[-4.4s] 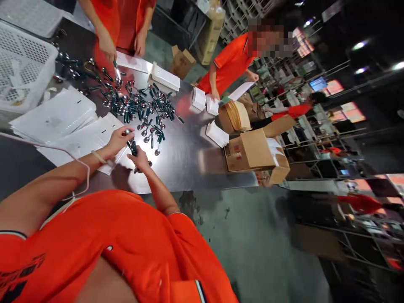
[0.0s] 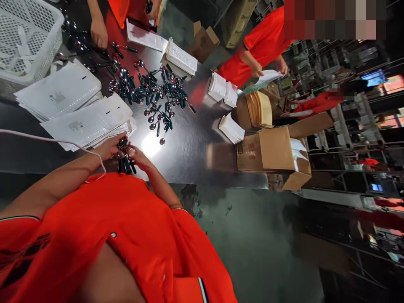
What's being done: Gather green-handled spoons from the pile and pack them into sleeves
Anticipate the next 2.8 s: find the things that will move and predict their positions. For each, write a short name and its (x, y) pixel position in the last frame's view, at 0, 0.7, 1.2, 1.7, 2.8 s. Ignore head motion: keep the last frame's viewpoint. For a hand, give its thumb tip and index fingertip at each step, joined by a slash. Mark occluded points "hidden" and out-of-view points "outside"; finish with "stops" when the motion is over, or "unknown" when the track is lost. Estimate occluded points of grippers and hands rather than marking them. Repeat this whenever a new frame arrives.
bunch of green-handled spoons: (125, 157) (127, 150) (84, 137) (92, 151) (113, 148)
left hand: (130, 131)/(125, 137) (135, 134)/(125, 136) (75, 100)/(73, 103) (95, 119)/(86, 123) (119, 122)/(110, 123)
right hand: (123, 149)/(127, 147) (128, 151)/(127, 150) (110, 154)/(105, 154) (164, 139)/(159, 135) (163, 109)/(165, 106)

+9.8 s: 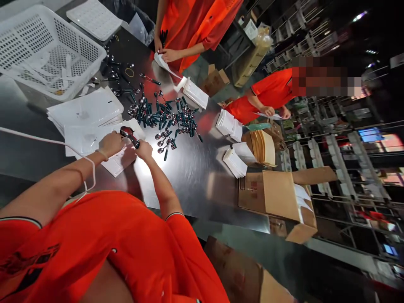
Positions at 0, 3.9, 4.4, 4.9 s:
white packaging sleeve: (121, 154) (131, 172) stops
left hand: (124, 142)/(121, 143) (140, 164)/(134, 162) (136, 168)/(132, 160) (135, 167)/(131, 162)
right hand: (136, 150)/(137, 146) (142, 156)/(141, 158) (134, 157)/(132, 156) (158, 149)/(156, 154)

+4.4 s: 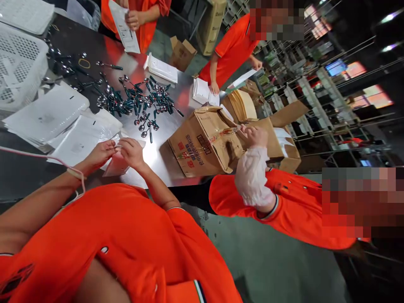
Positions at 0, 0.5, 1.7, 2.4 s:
left hand: (122, 154)/(115, 149) (120, 153)/(114, 150) (112, 141)/(110, 140) (120, 147)/(115, 146)
right hand: (118, 147)/(115, 146) (138, 131)/(137, 136) (132, 147)/(134, 146) (147, 148)/(137, 144)

